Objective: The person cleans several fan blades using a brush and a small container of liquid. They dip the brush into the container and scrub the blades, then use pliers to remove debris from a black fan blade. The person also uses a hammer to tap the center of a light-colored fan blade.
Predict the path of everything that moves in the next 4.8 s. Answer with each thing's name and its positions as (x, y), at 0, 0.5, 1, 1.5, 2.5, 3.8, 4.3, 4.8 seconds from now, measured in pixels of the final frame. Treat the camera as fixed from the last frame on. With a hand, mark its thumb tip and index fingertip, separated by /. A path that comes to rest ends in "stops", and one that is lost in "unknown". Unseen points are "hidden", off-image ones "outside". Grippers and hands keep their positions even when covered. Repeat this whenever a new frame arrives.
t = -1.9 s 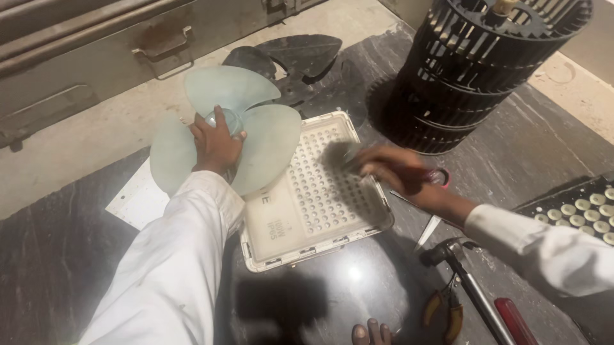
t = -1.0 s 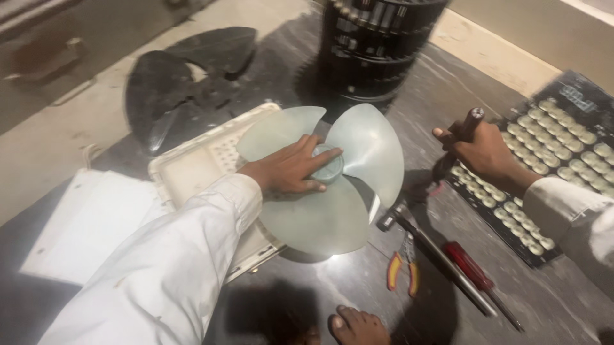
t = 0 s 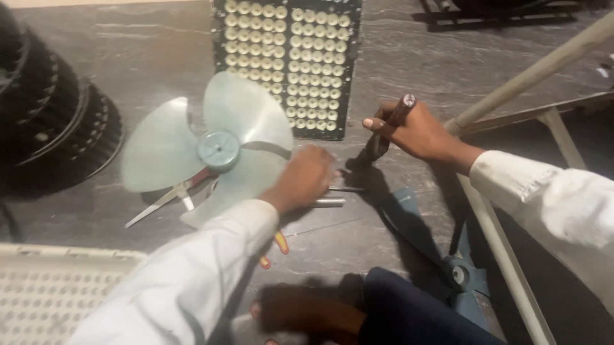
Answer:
dark blue five-blade fan: (458, 274) (455, 269) (399, 224) (258, 172) (199, 191) (199, 187) (213, 184) (215, 185)
red-handled paintbrush: (386, 132) (423, 151) (390, 121) (279, 55) (107, 169) (93, 137) (196, 104) (187, 106)
left hand: (332, 174)/(329, 164) (387, 203)/(380, 210) (335, 150)/(333, 154) (181, 116)/(184, 121) (143, 211)/(145, 212) (128, 203)/(139, 207) (131, 204)/(134, 208) (127, 211)/(130, 209)
right hand: (367, 122)/(375, 134) (402, 141)/(408, 154) (368, 111)/(379, 130) (240, 26)/(273, 59) (81, 168)/(106, 180) (39, 143)/(78, 150) (167, 104)/(189, 116) (143, 116)/(163, 128)

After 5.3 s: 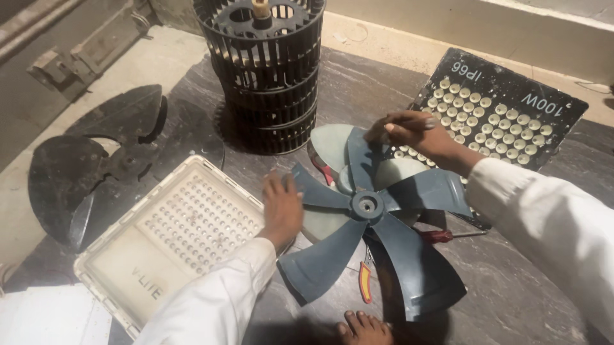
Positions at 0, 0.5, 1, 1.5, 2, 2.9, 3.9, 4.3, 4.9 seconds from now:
red-handled paintbrush: (398, 128) (382, 143) (401, 132) (381, 137) (410, 135) (441, 165) (460, 189) (480, 180) (456, 195)
left hand: (299, 193)/(287, 172) (376, 233)/(356, 203) (371, 231)/(358, 186) (368, 234)/(355, 200) (369, 233)/(358, 186) (370, 224)/(356, 181) (371, 228)/(364, 189) (371, 228)/(370, 188) (370, 230)/(371, 190)
right hand: (373, 120)/(368, 115) (355, 143)/(356, 153) (377, 131)/(365, 128) (370, 147)/(355, 151) (387, 139)/(380, 134) (433, 159)/(425, 175) (448, 184)/(440, 190) (473, 168)/(467, 175) (437, 196)/(435, 181)

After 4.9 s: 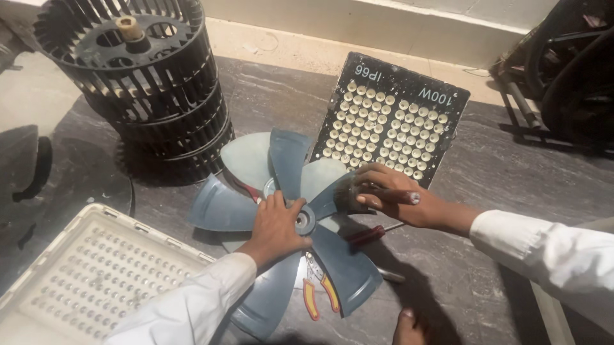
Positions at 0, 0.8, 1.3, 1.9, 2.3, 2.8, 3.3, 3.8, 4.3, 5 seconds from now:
dark blue five-blade fan: (301, 219) (303, 215) (296, 211) (294, 206) stops
red-handled paintbrush: (376, 196) (356, 209) (398, 199) (383, 218) (393, 208) (376, 226) (374, 257) (360, 250) (374, 247) (381, 244)
left hand: (309, 242)/(304, 201) (311, 237)/(302, 193) (304, 236)/(298, 192) (300, 231)/(295, 186) (299, 232)/(296, 187) (304, 224)/(288, 182) (305, 223)/(283, 179) (306, 224)/(284, 178) (307, 223)/(284, 178) (309, 219)/(288, 179)
right hand: (359, 200)/(357, 184) (355, 225)/(345, 214) (389, 201)/(381, 189) (373, 220)/(368, 208) (385, 214)/(379, 201) (371, 234)/(363, 219) (357, 263)/(354, 256) (350, 251)/(345, 243) (380, 258)/(380, 256) (383, 254)/(368, 241)

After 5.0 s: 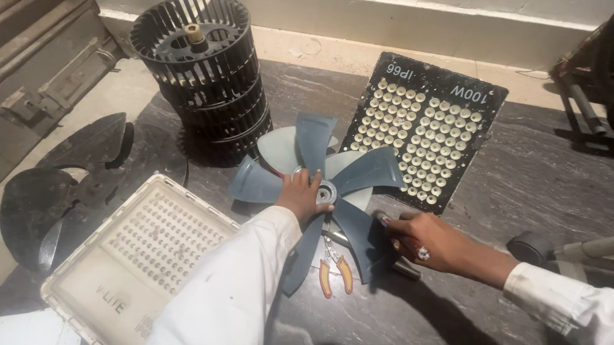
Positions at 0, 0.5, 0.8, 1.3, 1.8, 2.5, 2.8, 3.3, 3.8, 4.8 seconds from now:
red-handled paintbrush: (398, 236) (386, 245) (389, 238) (385, 255) (379, 249) (364, 228) (364, 224) (356, 229) (356, 225) (363, 184)
left hand: (334, 209)/(318, 170) (335, 211)/(319, 170) (334, 213)/(317, 174) (333, 215)/(316, 175) (332, 214)/(318, 175) (324, 217)/(317, 177) (306, 217)/(314, 178) (326, 214)/(314, 180) (329, 216)/(307, 180) (329, 221)/(307, 182)
right hand: (399, 245)/(386, 232) (391, 262)/(379, 251) (384, 249)/(384, 249) (385, 268)/(375, 253) (373, 262)/(368, 252) (348, 231)/(348, 231) (349, 228)/(350, 227) (343, 232)/(341, 228) (351, 228)/(353, 224) (361, 188)/(350, 181)

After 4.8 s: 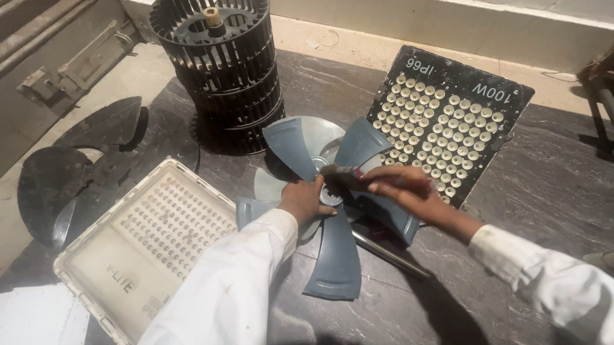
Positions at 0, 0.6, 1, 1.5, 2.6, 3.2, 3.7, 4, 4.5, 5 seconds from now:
dark blue five-blade fan: (330, 193) (330, 200) (331, 199) (331, 200) (307, 193) (329, 202) stops
red-handled paintbrush: (376, 179) (393, 150) (402, 156) (379, 186) (376, 178) (410, 164) (390, 183) (419, 171) (390, 171) (384, 170)
left hand: (337, 215)/(317, 175) (328, 220)/(316, 182) (331, 220)/(320, 178) (331, 221)/(321, 179) (305, 213)/(294, 170) (323, 219)/(322, 182) (327, 219)/(329, 182) stops
right hand: (374, 183)/(363, 176) (384, 152)/(380, 142) (399, 154)/(392, 149) (378, 190)/(369, 187) (366, 181)/(361, 173) (399, 161)/(398, 150) (391, 185)/(382, 183) (413, 170)/(408, 165) (396, 169)/(384, 167) (374, 180)/(371, 170)

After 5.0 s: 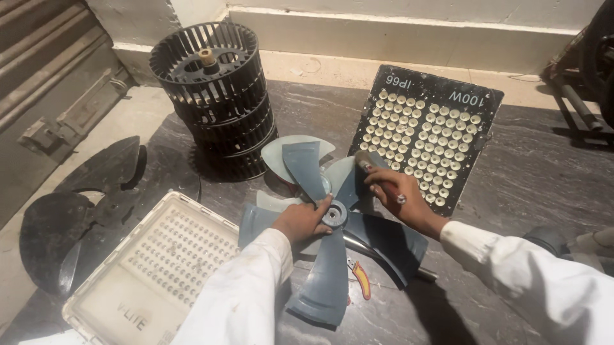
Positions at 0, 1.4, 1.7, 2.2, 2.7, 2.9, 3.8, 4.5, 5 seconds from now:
pale green three-blade fan: (322, 183) (322, 183) (322, 183) (322, 183) (322, 183) (322, 183) (322, 183) (322, 183) (272, 211)
dark blue five-blade fan: (333, 215) (336, 214) (336, 217) (337, 216) (334, 214) (333, 214) (385, 229) (445, 296) (445, 296)
red-handled paintbrush: (380, 179) (382, 167) (380, 182) (400, 213) (414, 190) (407, 198) (437, 154) (437, 172) (343, 170)
left hand: (332, 232)/(330, 194) (347, 228)/(331, 195) (347, 229)/(339, 201) (345, 227)/(340, 201) (342, 225)/(338, 197) (340, 226)/(338, 192) (389, 243)/(387, 218) (433, 257)/(431, 233) (288, 219)/(279, 203)
right hand: (371, 189)/(367, 181) (374, 180)/(369, 171) (373, 184)/(366, 189) (397, 212)/(382, 208) (414, 192)/(403, 187) (408, 198)/(397, 193) (425, 151)/(422, 146) (424, 175)/(420, 168) (332, 174)/(332, 164)

